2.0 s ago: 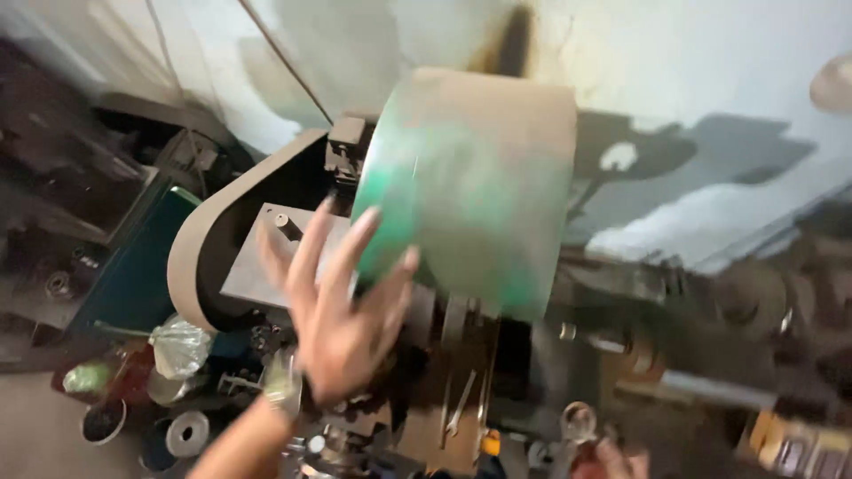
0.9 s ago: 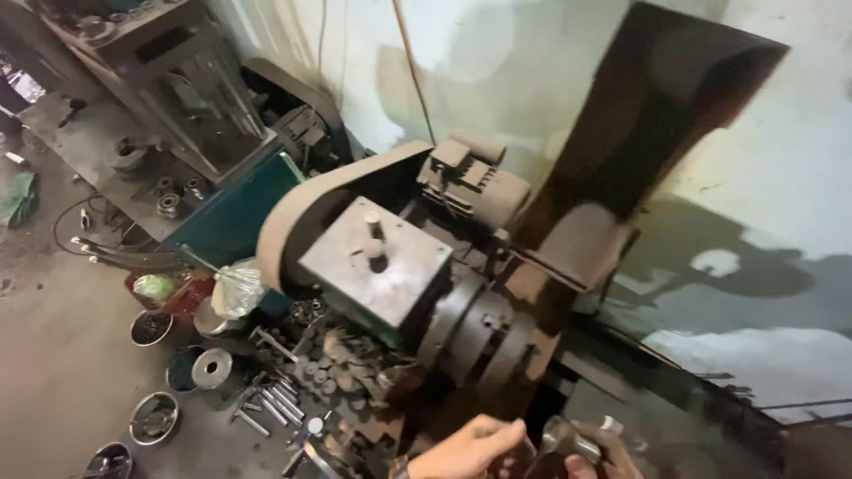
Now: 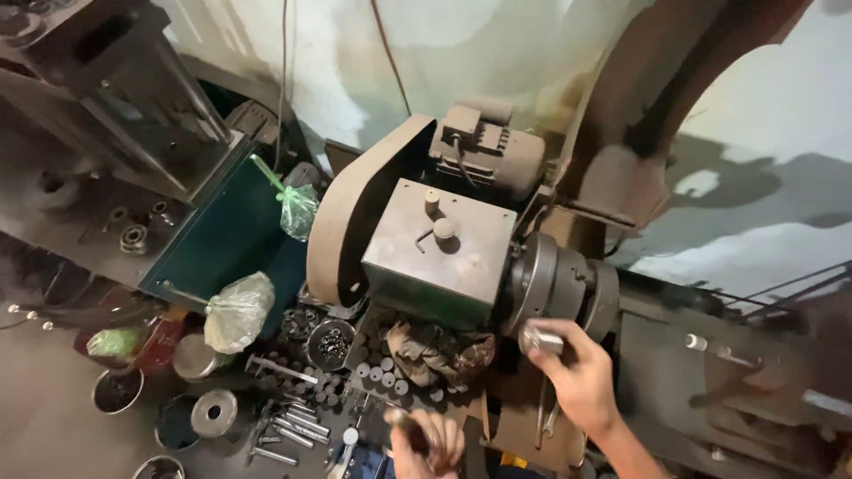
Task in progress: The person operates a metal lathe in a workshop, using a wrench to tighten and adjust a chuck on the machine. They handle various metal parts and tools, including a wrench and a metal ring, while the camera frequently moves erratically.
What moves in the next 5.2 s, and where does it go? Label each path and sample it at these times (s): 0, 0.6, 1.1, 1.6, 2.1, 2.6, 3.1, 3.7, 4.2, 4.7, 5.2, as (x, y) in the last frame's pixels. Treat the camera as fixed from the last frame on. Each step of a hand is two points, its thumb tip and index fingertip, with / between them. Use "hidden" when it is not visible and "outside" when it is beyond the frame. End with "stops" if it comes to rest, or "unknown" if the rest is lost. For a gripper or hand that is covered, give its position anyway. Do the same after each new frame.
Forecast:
steel connecting rod: (413, 434) (475, 348) (503, 355) (533, 364) (628, 446) (592, 406) (580, 391) (587, 381) (608, 383) (587, 369) (604, 290)
short shiny steel pin: (543, 342) (486, 257) stops
left hand: (397, 408)/(424, 424) (490, 357)/(498, 344) unknown
right hand: (523, 349)/(525, 325) (576, 229)/(584, 201) unknown

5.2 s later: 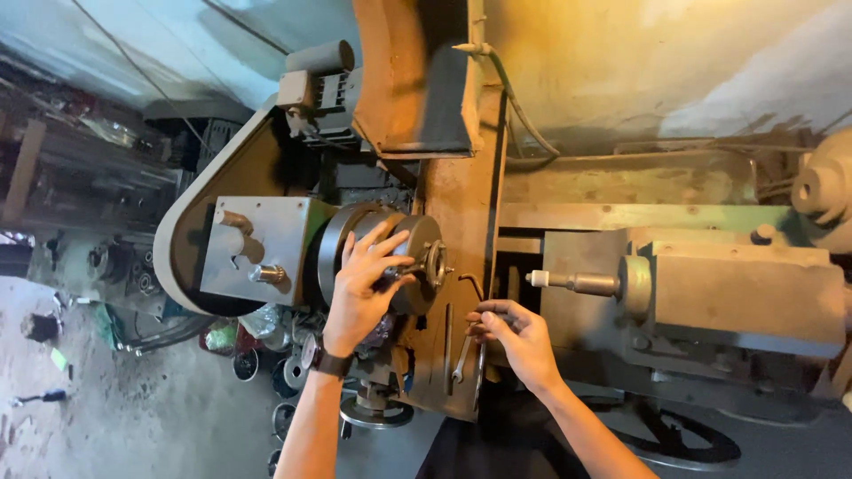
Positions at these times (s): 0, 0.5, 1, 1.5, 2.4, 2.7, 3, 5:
steel connecting rod: (406, 270) (407, 268) (408, 270) (403, 276) (482, 334) (434, 382) (444, 395) hidden
left hand: (405, 275)/(405, 255) (415, 278)/(414, 261) (415, 278)/(417, 261) (413, 282)/(415, 264) (416, 401)/(412, 376) (428, 380)/(449, 365) (443, 379)/(453, 370) (354, 251)/(362, 247)
right hand: (488, 314)/(479, 305) (428, 304)/(449, 242) (425, 306)/(443, 239) (427, 311)/(442, 244) (471, 348)/(459, 347) (449, 418)/(442, 403) (427, 338)/(416, 321) unknown

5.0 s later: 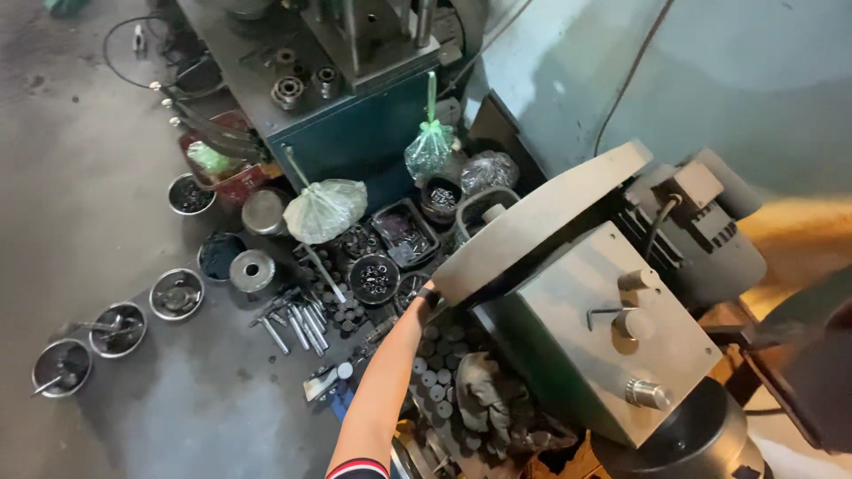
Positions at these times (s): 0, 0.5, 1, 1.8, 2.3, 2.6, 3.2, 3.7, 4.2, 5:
steel connecting rod: hidden hidden (497, 413) (508, 387) (542, 405) hidden hidden hidden hidden outside
rectangular glass plate: hidden (419, 255) (377, 451) outside outside hidden hidden hidden hidden outside
left hand: (459, 263)/(466, 267) (397, 252)/(398, 250) (324, 458)/(330, 450) outside outside unknown

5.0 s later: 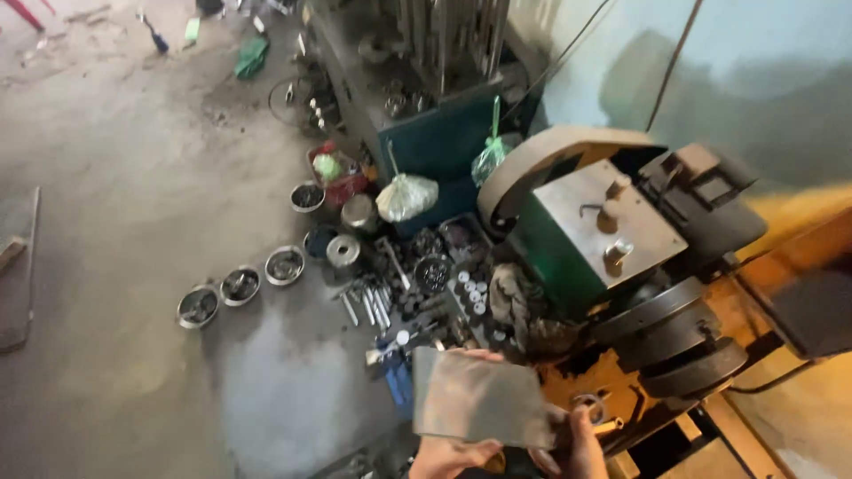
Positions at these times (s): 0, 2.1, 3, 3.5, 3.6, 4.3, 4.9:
steel connecting rod: (583, 423) (477, 417) (502, 391) (581, 411) (593, 415) (571, 424) (586, 425)
rectangular glass plate: (482, 398) (460, 212) hidden hidden hidden hidden hidden
left hand: (504, 435)/(478, 360) (459, 223)/(463, 215) (457, 229)/(459, 221) (428, 289)/(433, 289) (489, 351)/(500, 354) (562, 447)/(555, 459) (579, 435)/(577, 426)
right hand: (572, 399)/(529, 403) (464, 412)/(469, 415) (489, 382)/(495, 375) (574, 399)/(566, 385) (594, 409)/(576, 392) (586, 425)/(548, 406) (600, 443)/(594, 410)

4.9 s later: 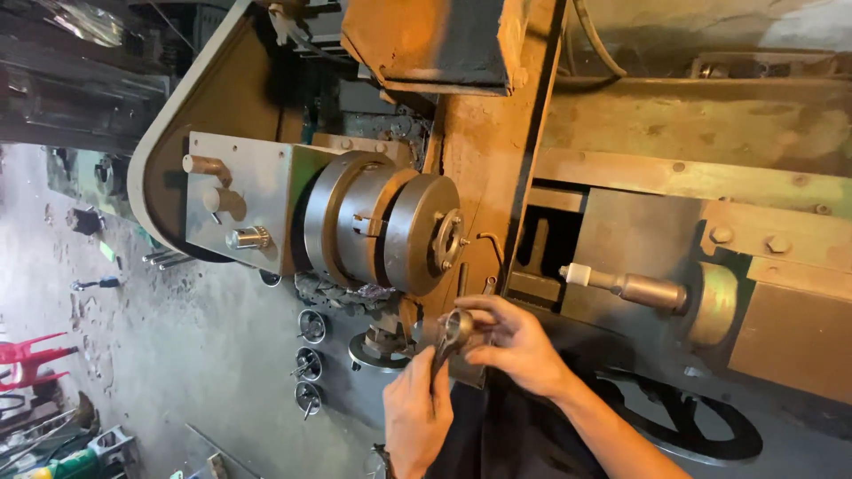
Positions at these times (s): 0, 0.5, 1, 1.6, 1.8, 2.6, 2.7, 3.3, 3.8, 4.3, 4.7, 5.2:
steel connecting rod: (446, 349) (447, 362) (442, 366) (408, 259) (411, 246) (385, 244) (386, 247) (391, 249) (393, 249) (394, 249) (400, 254) (396, 259)
left hand: (447, 367)/(441, 357) (437, 373)/(432, 353) (439, 382)/(430, 361) (400, 266)/(411, 240) (419, 255)/(417, 238) (402, 261)/(404, 241) (401, 262)/(403, 243) (403, 262)/(404, 239) (405, 269)/(404, 244) (403, 264)/(401, 244) (404, 269)/(403, 248) (407, 284)/(401, 249)
right hand: (465, 356)/(449, 317) (479, 360)/(461, 311) (472, 361)/(459, 312) (482, 333)/(476, 307) (487, 342)/(481, 320) (415, 273)/(442, 198) (417, 275)/(444, 198) (428, 281)/(453, 200) stops

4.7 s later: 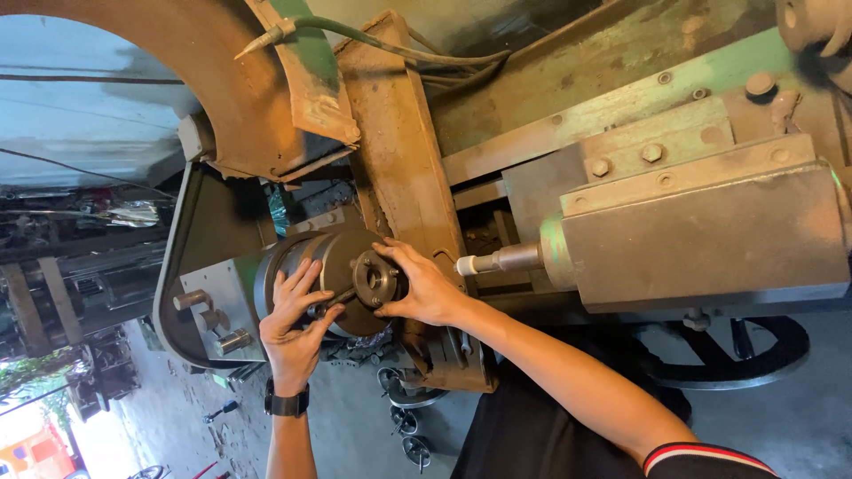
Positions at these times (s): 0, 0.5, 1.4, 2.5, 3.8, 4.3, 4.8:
steel connecting rod: (339, 297) (344, 302) hidden (349, 279) (351, 279) (345, 283) (345, 283)
left hand: (341, 308)/(332, 291) (332, 320)/(314, 293) (399, 244)/(396, 237) (396, 293)/(387, 278) (396, 293)/(388, 276) (392, 294)/(380, 255) (395, 288)/(384, 257)

